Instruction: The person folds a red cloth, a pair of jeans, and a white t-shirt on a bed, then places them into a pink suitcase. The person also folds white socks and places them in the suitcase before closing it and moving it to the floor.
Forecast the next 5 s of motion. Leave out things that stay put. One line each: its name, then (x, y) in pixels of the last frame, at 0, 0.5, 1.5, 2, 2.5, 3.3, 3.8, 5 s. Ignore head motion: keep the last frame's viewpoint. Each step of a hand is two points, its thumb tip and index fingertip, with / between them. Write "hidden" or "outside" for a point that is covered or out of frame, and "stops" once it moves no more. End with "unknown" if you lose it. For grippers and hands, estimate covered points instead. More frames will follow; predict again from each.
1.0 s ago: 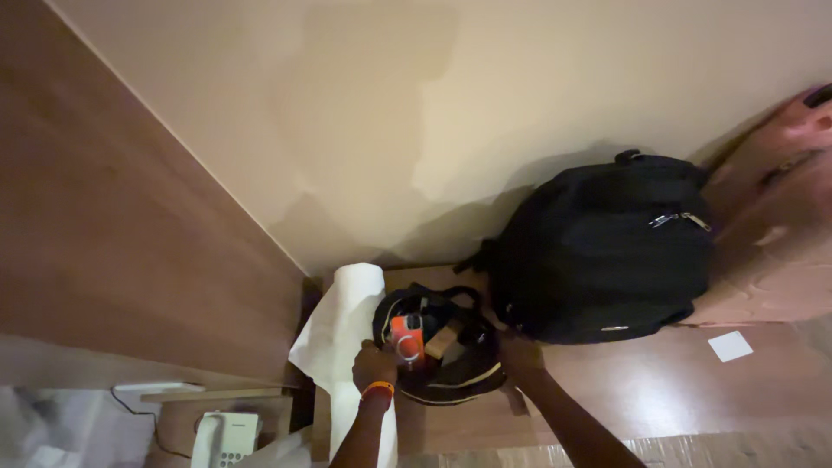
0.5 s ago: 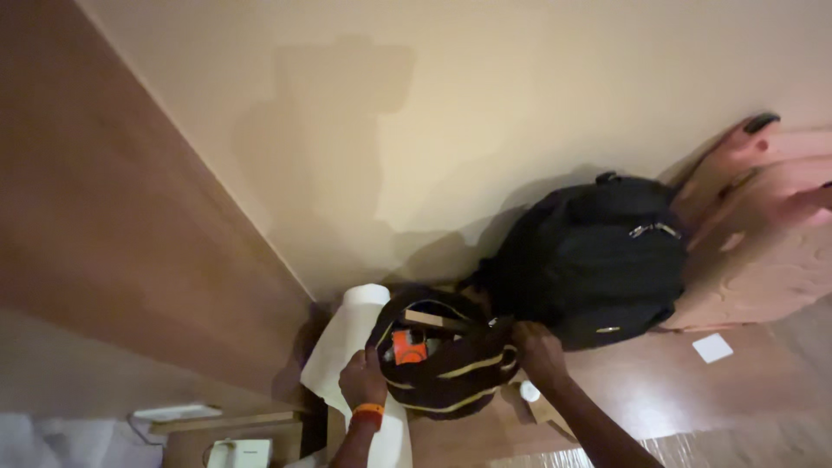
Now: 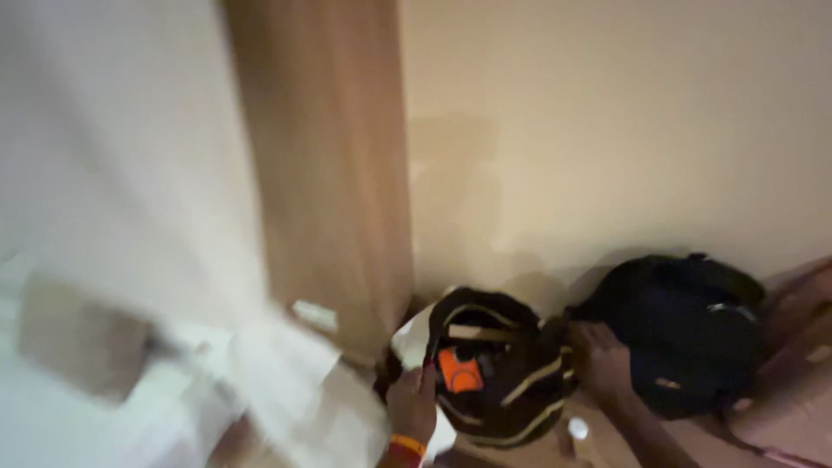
dark bag with tan stripes: (499, 368) outside outside outside outside outside stops
left hand: (431, 368)/(427, 374) outside outside outside outside outside outside (470, 364)/(460, 355)
right hand: (574, 352)/(573, 338) outside outside outside outside outside outside (548, 388)/(551, 382)

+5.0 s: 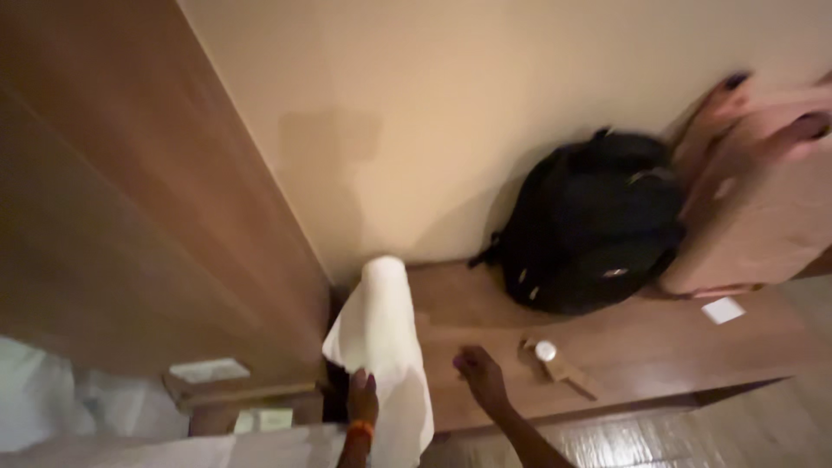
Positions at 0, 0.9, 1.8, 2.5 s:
rolled white towel: (385, 354) (416, 354) outside outside
left hand: (374, 364)/(363, 357) (453, 418)/(429, 386) outside unknown
right hand: (456, 358)/(459, 350) (423, 351)/(422, 345) outside outside

